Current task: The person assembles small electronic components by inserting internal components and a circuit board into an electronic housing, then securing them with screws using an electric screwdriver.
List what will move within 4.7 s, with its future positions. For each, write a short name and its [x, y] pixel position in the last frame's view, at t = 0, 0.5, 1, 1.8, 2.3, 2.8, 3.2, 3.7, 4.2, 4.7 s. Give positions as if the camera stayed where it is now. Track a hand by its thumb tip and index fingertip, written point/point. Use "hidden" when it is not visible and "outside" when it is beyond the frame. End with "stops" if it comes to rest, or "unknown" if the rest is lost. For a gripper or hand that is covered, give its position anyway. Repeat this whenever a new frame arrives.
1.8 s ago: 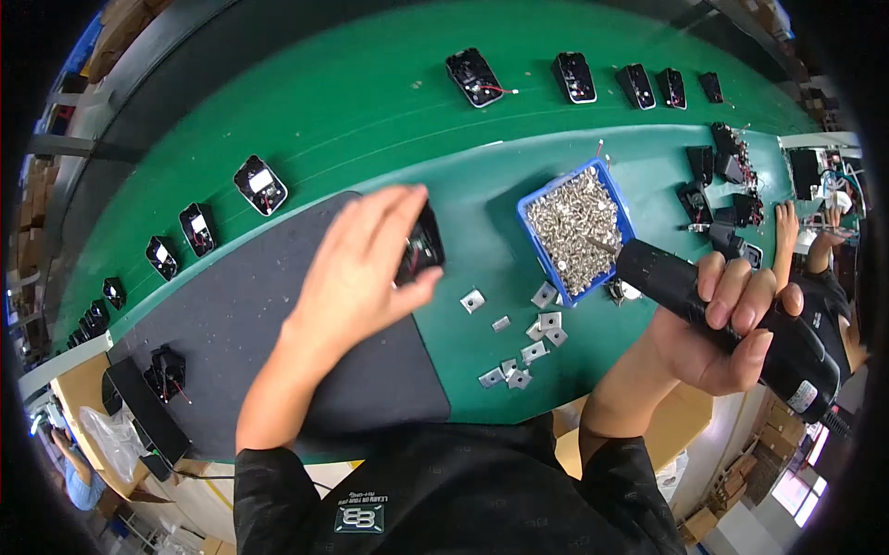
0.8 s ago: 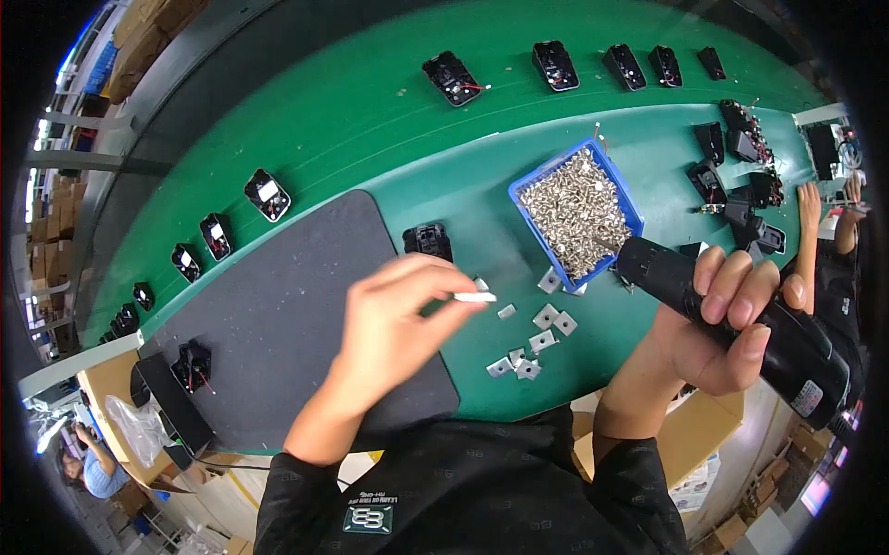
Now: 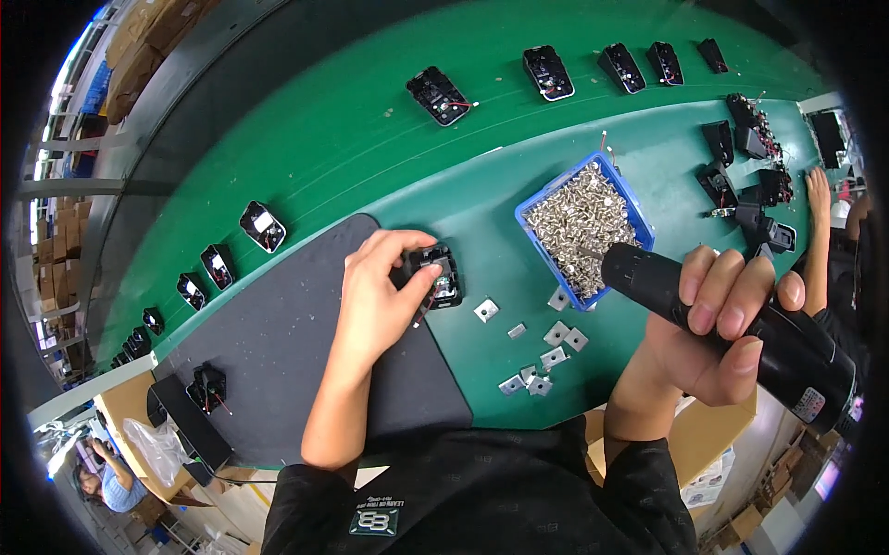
black electric screwdriver: [729, 325] [717, 369] [696, 412] [705, 410] [691, 371] [575, 276] [566, 261] [573, 295] [752, 334] [713, 338]
black electronic housing: [435, 276] [435, 276] [435, 276] [435, 276] [435, 276] [449, 269] [454, 266] [467, 262] [336, 175] [300, 200]
small square metal plate: [432, 266] [437, 266] [443, 265] [443, 265] [443, 265] [457, 260] [463, 254] [469, 252] [334, 171] [300, 195]
left hand: [432, 272]/[427, 253] [487, 318]/[479, 266] [522, 359]/[514, 323] [537, 370]/[537, 334] [511, 368]/[510, 303] [479, 304]/[466, 228] [485, 301]/[476, 227] [490, 290]/[484, 222] [354, 197]/[312, 139] [543, 383]/[534, 352]
right hand: [743, 372]/[795, 280] [741, 450]/[806, 357] [732, 501]/[795, 416] [723, 492]/[784, 418] [717, 445]/[764, 345] [549, 294]/[604, 213] [556, 277]/[590, 212] [505, 309]/[551, 253] [728, 340]/[757, 263] [671, 343]/[696, 280]

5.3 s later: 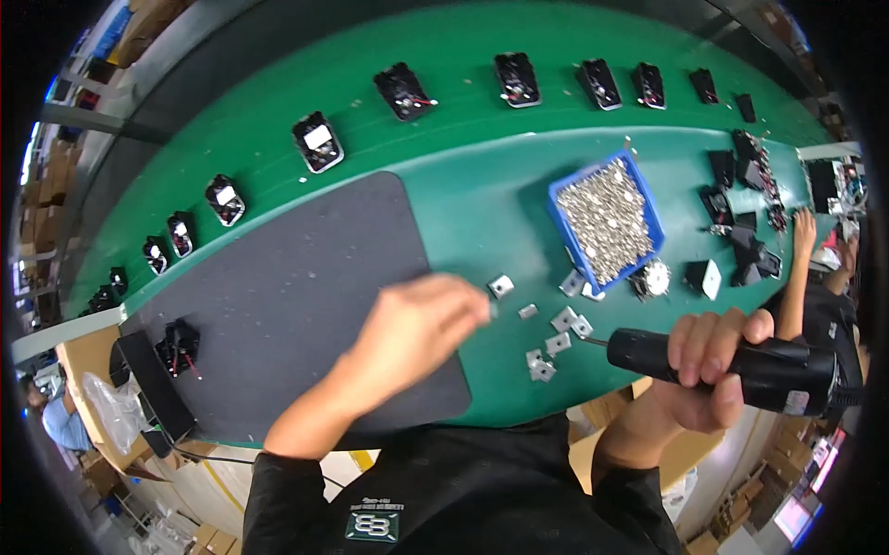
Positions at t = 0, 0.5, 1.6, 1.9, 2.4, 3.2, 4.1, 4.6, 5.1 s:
black electric screwdriver: [725, 366] [695, 329] [695, 384] [686, 391] [673, 393] [646, 379] [573, 270] [543, 272] [638, 327]
black electronic housing: [403, 92] [403, 92] [403, 92] [403, 92] [403, 92] [403, 92] [444, 264] [440, 262] [446, 258]
small square metal plate: [490, 308] [386, 91] [444, 260] [444, 260] [444, 260] [444, 260] [455, 260] [453, 256] [452, 251]
left hand: [480, 318]/[478, 310] [375, 97]/[363, 93] [494, 356]/[498, 306] [515, 369]/[516, 335] [499, 357]/[512, 339] [494, 349]/[496, 328] [456, 307]/[461, 233] [454, 307]/[462, 233] [457, 295]/[461, 220]
right hand: [727, 391]/[756, 319] [693, 365]/[713, 297] [741, 456]/[796, 372] [725, 469]/[784, 390] [708, 470]/[767, 394] [686, 453]/[743, 376] [594, 315]/[643, 235] [526, 320]/[587, 263] [653, 415]/[740, 338]

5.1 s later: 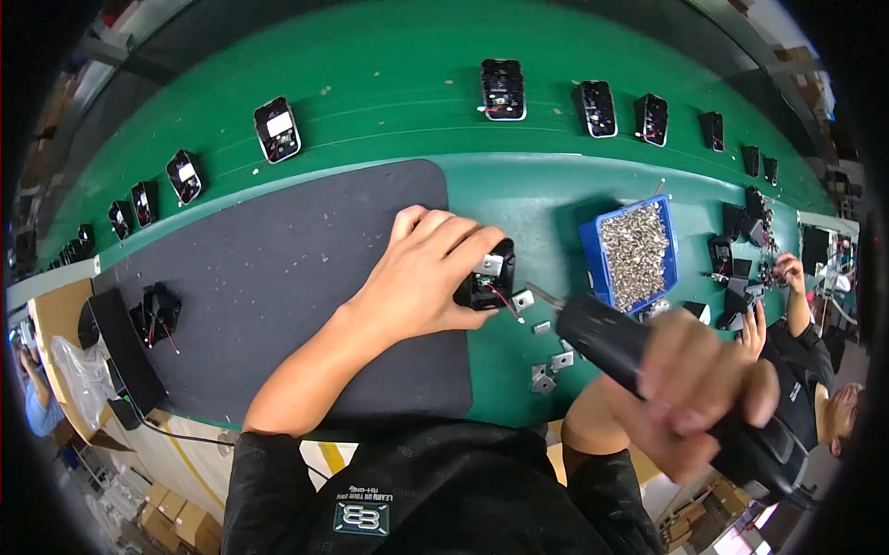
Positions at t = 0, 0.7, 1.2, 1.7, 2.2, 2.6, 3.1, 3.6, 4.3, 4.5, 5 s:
black electric screwdriver: [681, 388] [733, 317] [747, 367] [752, 362] [758, 342] [756, 328] [755, 316] [764, 331] [777, 349] [780, 355] [786, 356]
black electronic housing: [486, 273] [407, 77] stops
black electronic housing: [503, 89] [503, 89] [503, 89] [503, 89] [503, 89] [503, 89] [447, 103] [500, 239] [507, 246] stops
small square metal plate: [489, 265] [414, 75] stops
small square metal plate: [522, 298] [522, 298] [522, 298] [513, 298] [495, 221] [462, 90] [451, 98] [505, 243] hidden hidden hidden
left hand: [476, 304]/[498, 232] [412, 173]/[409, 104] [527, 352]/[542, 326] [508, 310]/[507, 290] [488, 229]/[479, 215] [450, 96]/[447, 84] [441, 98]/[434, 84] [494, 224]/[497, 196] [619, 280]/[639, 268] [622, 272]/[646, 258] [641, 285]/[660, 273]
right hand: [682, 461]/[753, 411] [733, 310]/[768, 276] [761, 397]/[798, 355] [762, 387]/[796, 345] [767, 360]/[791, 322] [760, 341]/[780, 304] [759, 333]/[778, 294] [771, 362]/[799, 321] [780, 388]/[807, 345] [785, 399]/[812, 357] [785, 391]/[814, 350]

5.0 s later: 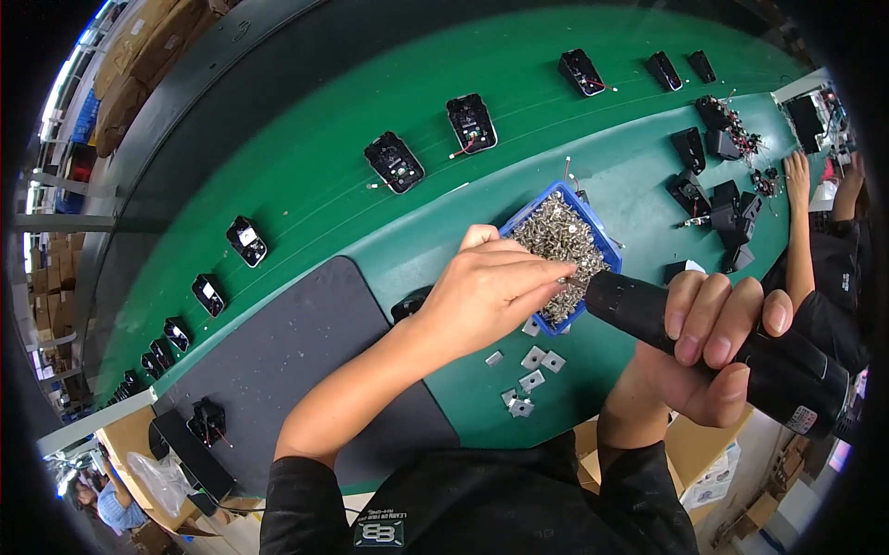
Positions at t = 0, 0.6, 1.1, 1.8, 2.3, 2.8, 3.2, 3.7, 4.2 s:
black electric screwdriver: [722, 344] [725, 360] [704, 422] [536, 405] [504, 356] [461, 379] [614, 415] [697, 292] [717, 301]
black electronic housing: [408, 305] [408, 305] [408, 305] [424, 324] [438, 315] [438, 314] [356, 265] [261, 257] [261, 257]
small square metal plate: hidden hidden hidden [400, 330] [371, 312] [340, 291] [315, 273] [261, 251] [261, 251]
left hand: [550, 293]/[567, 272] [534, 296]/[558, 272] [507, 331]/[525, 313] [434, 358]/[422, 279] [449, 341]/[438, 277] [452, 344]/[442, 275] [371, 287]/[338, 227] [371, 298]/[343, 265] [546, 328]/[528, 314]
right hand: [728, 397]/[777, 318] [740, 431]/[795, 347] [714, 493]/[787, 402] [513, 429]/[574, 352] [486, 386]/[541, 310] [426, 396]/[465, 359] [648, 494]/[737, 418] [699, 285]/[734, 223] [725, 309]/[765, 240]

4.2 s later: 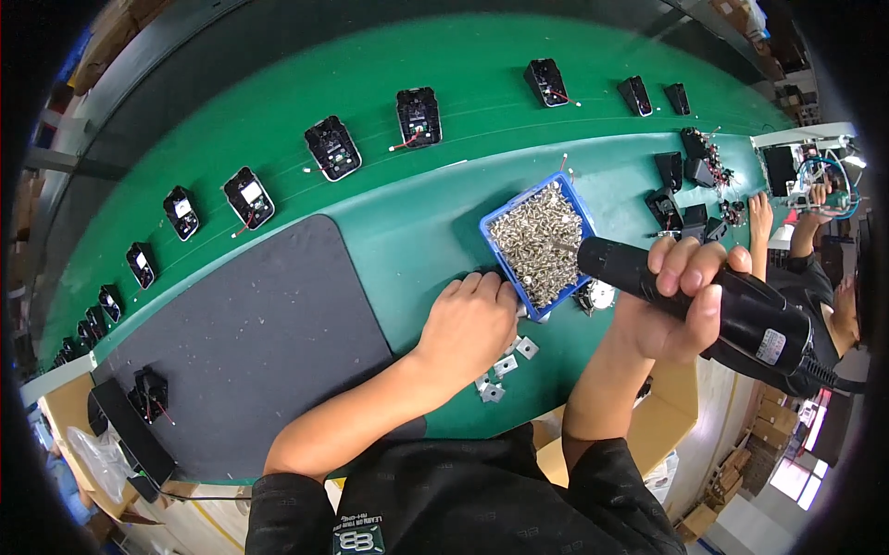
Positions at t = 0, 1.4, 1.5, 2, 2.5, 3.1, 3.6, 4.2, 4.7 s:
black electric screwdriver: [697, 294] [686, 310] [689, 320] [688, 372] [703, 395] [662, 408] [636, 402] [559, 326] [594, 327]
black electronic housing: [332, 147] [369, 231] [404, 299] [403, 291] [403, 291] [403, 291] [403, 291] [423, 294] [441, 295]
small square metal plate: hidden [370, 214] [405, 292] hidden hidden hidden hidden [445, 288] [451, 290]
left hand: [512, 318]/[496, 303] [364, 230]/[360, 205] [397, 286]/[396, 257] [509, 321]/[523, 290] [531, 331]/[533, 310] [485, 345]/[477, 332] [472, 359]/[466, 317] [429, 325]/[432, 260] [450, 328]/[454, 272]
right hand: [706, 301]/[742, 246] [714, 342]/[746, 275] [724, 367]/[757, 297] [719, 434]/[767, 363] [736, 457]/[780, 397] [682, 476]/[738, 406] [650, 470]/[707, 402] [549, 363]/[588, 288] [594, 362]/[636, 297]

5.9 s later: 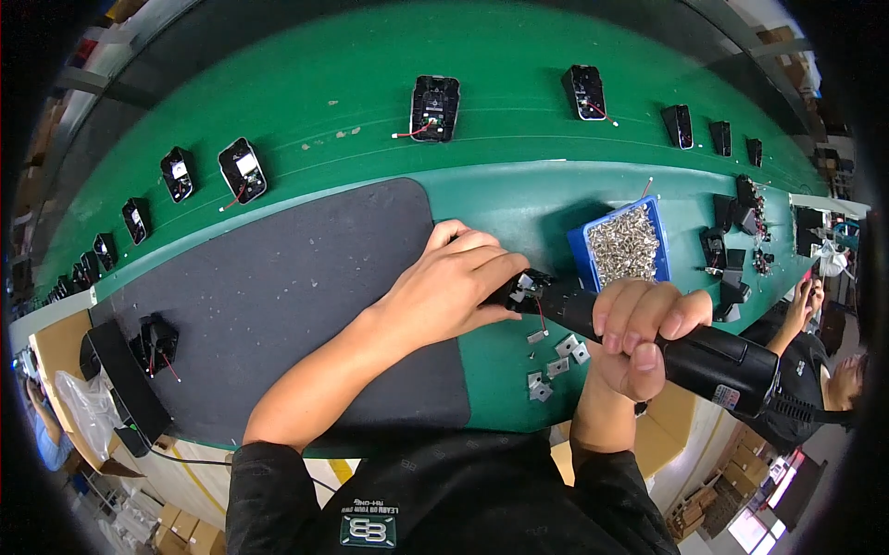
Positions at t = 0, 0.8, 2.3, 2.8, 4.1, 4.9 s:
black electric screwdriver: [664, 340] [658, 385] [689, 387] [697, 405] [680, 439] [647, 384]
black electronic housing: [524, 291] [339, 151] hidden [267, 163] stops
black electronic housing: [433, 108] [433, 108] [433, 108] [429, 211] [481, 305] [479, 307]
small square metal plate: [524, 284] [329, 152] hidden [268, 166] stops
small square metal plate: hidden hidden [382, 113] [438, 201] [481, 302] [483, 300]
left hand: [505, 320]/[521, 268] [322, 181]/[319, 128] [369, 116]/[365, 106] [421, 202]/[419, 181] [521, 392]/[529, 371] [466, 349]/[497, 266]
right hand: [640, 357]/[672, 326] [638, 398]/[664, 349] [678, 423]/[702, 375] [690, 444]/[724, 395] [699, 491]/[735, 446] [643, 424]/[688, 372]

